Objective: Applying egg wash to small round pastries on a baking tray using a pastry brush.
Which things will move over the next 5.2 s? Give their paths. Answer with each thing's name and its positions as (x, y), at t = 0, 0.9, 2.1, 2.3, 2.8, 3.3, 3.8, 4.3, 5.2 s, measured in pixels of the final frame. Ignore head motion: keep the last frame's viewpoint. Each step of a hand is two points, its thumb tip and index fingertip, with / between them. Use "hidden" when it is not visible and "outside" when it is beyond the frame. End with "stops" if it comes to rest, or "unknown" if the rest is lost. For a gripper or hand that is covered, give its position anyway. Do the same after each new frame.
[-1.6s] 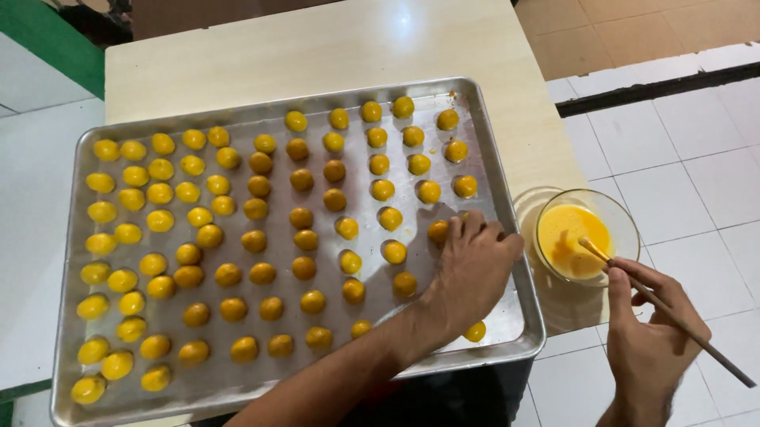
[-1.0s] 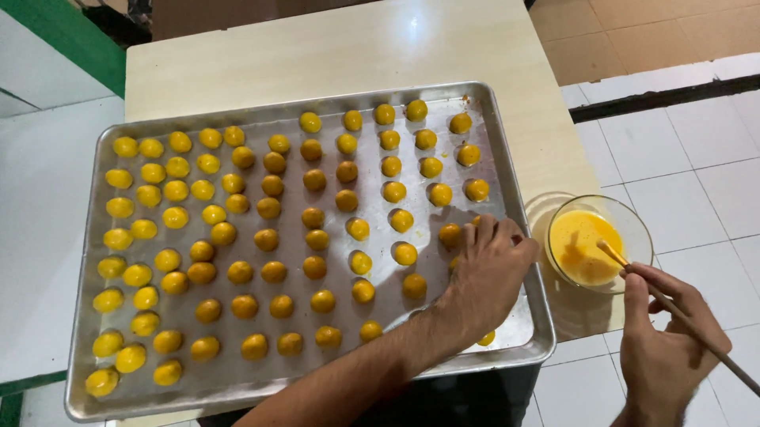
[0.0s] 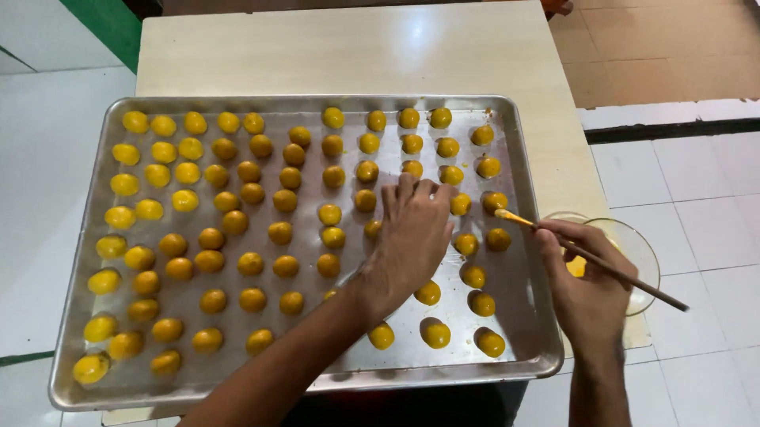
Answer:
long wooden pastry brush: (591, 260) (543, 221) (544, 228) (536, 239) (535, 242) (524, 251) (537, 238) (527, 242) (524, 253)
left hand: (451, 226)/(453, 197) (467, 212)/(457, 183) (448, 222)/(450, 192) (447, 219)/(460, 192) (440, 210)/(443, 201) (429, 205)/(438, 198) (443, 204)/(468, 193) (437, 196)/(467, 192) (419, 204)/(464, 192)
right hand: (542, 233)/(540, 227) (495, 211)/(498, 205) (503, 211)/(501, 201) (499, 221)/(497, 213) (494, 231)/(491, 219) (492, 242)/(481, 230) (496, 231)/(492, 217) (488, 234)/(482, 221) (489, 244)/(485, 226)

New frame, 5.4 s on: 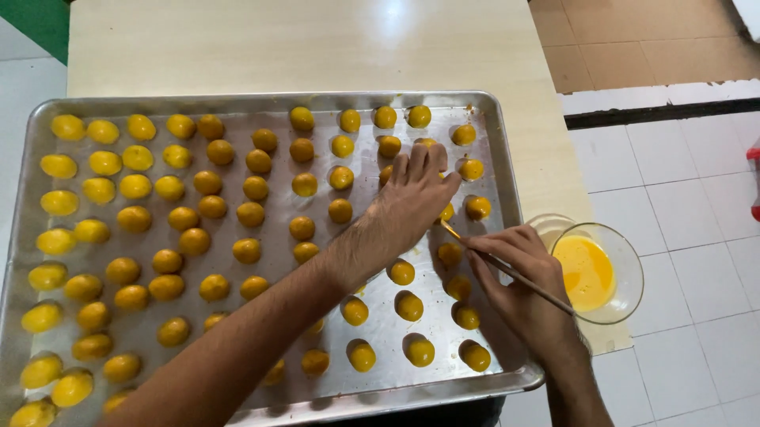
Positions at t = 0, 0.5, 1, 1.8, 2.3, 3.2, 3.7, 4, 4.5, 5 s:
long wooden pastry brush: (508, 268) (673, 306) (679, 318) (715, 322) (526, 230) (502, 243) (496, 241) (501, 209) (507, 167) (510, 159)
left hand: (395, 209)/(451, 172) (428, 210)/(421, 210) (400, 245)/(414, 235) (450, 342)/(462, 331) (412, 321)/(416, 306) (397, 189)/(436, 177) (340, 254)/(369, 242) (357, 310)/(385, 278) (353, 328)/(381, 304) (379, 335)/(388, 312)
right hand: (469, 257)/(463, 241) (609, 267)/(606, 266) (627, 285)/(625, 280) (666, 275)/(660, 279) (474, 218)/(472, 216) (455, 239)/(452, 228) (453, 239)/(448, 228) (452, 215)/(449, 210) (458, 185)/(460, 180) (466, 175)/(470, 177)

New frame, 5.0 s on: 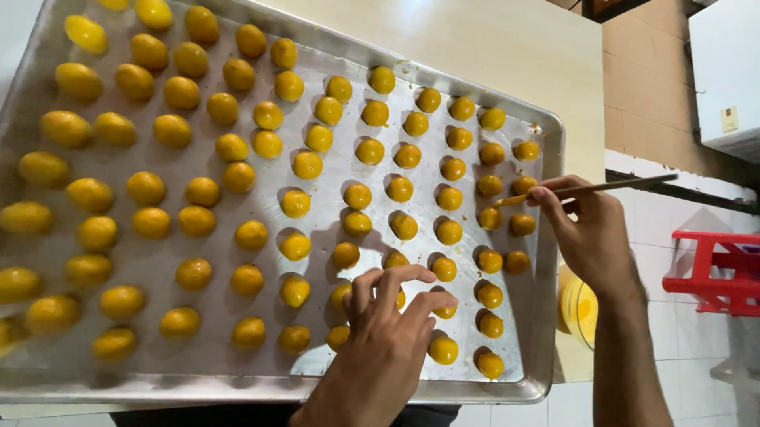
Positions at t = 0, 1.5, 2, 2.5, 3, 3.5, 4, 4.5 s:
long wooden pastry brush: (584, 190) (580, 221) (578, 214) (593, 232) (564, 249) (555, 264) (576, 262) (579, 203)
left hand: (428, 327)/(449, 307) (434, 310)/(454, 301) (427, 298)/(445, 292) (453, 287)/(473, 274) (459, 283)/(480, 268) (450, 285)/(468, 271) (441, 288)/(458, 276) (444, 284)/(461, 272)
right hand: (535, 192)/(533, 195) (543, 215)/(533, 213) (542, 220)/(532, 211) (553, 230)/(544, 215) (532, 244)/(525, 231) (524, 264)/(511, 252) (540, 259)/(531, 240) (540, 206)/(529, 198)

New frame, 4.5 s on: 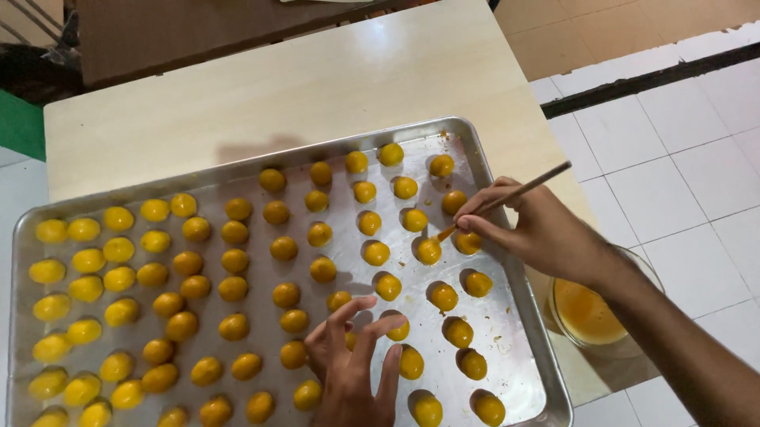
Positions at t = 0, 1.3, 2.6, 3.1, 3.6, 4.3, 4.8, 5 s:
long wooden pastry brush: (502, 202) (536, 202) (691, 387) (703, 397) (707, 399) (714, 407) (730, 418) (720, 420)
left hand: (391, 346)/(404, 327) (369, 244)/(406, 215) (406, 230)/(404, 203) (414, 222)/(402, 193) (386, 215)/(402, 199) (396, 343)/(397, 320) (400, 370)/(401, 344) (402, 380)/(403, 352)
right hand: (461, 225)/(452, 218) (485, 214)/(470, 203) (624, 342)/(627, 327) (640, 344)/(641, 332) (644, 347)/(643, 338) (663, 346)/(653, 345) (677, 353)/(672, 344) (669, 354)/(666, 346)

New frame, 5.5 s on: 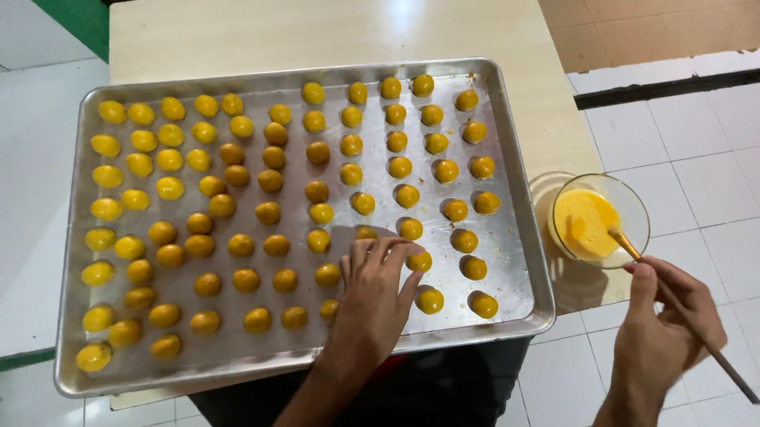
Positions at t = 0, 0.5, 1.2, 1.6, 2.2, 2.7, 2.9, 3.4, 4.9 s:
long wooden pastry brush: (685, 318) (674, 310) (686, 303) (659, 314) (565, 341) (610, 364) (577, 366) (527, 353) (512, 365)
left hand: (419, 274)/(422, 256) (431, 273)/(436, 251) (419, 304)/(423, 274) (424, 319)/(426, 284) (432, 324)/(427, 289) stops
right hand: (646, 265)/(649, 259) (635, 260)/(631, 257) (651, 257)/(645, 264) (631, 273)/(628, 275) (507, 312)/(507, 305) (550, 324)/(550, 322) (513, 329)/(516, 325) (469, 325)/(470, 318) (478, 340)/(457, 322)

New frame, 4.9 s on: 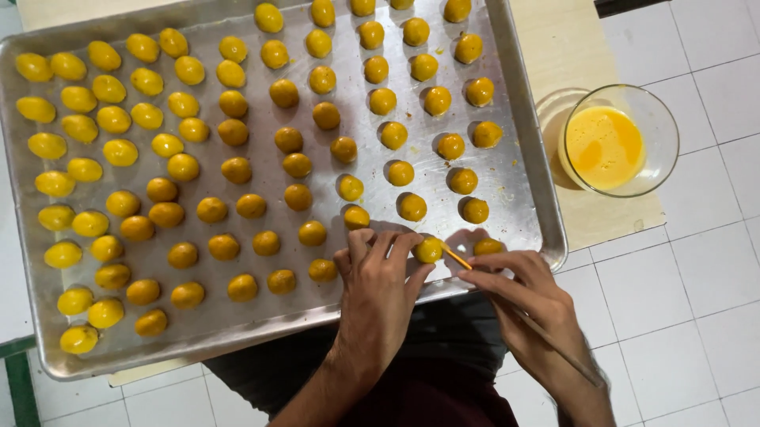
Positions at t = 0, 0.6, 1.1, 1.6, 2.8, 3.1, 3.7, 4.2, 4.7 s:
long wooden pastry brush: (520, 314) (536, 318) (550, 322) (574, 326) (583, 303) (606, 282) (703, 196) (725, 220) (700, 229)
small round yellow pastry: (427, 249) (432, 249) (437, 254) (439, 256) (453, 246) (466, 241) (448, 229) (442, 234) (441, 235)
left hand: (431, 272)/(421, 241) (434, 273)/(423, 246) (441, 276)/(431, 242) (447, 277)/(434, 245) (471, 267)/(448, 239) (483, 262)/(463, 234) (459, 248)/(442, 216) (452, 256)/(435, 217) (453, 256)/(436, 217)
right hand: (482, 290)/(457, 273) (486, 292)/(474, 276) (493, 295)/(484, 277) (505, 300)/(504, 286) (535, 273)/(523, 275) (574, 254)/(551, 259) (641, 174)/(642, 159) (662, 175)/(662, 166) (658, 179)/(652, 176)

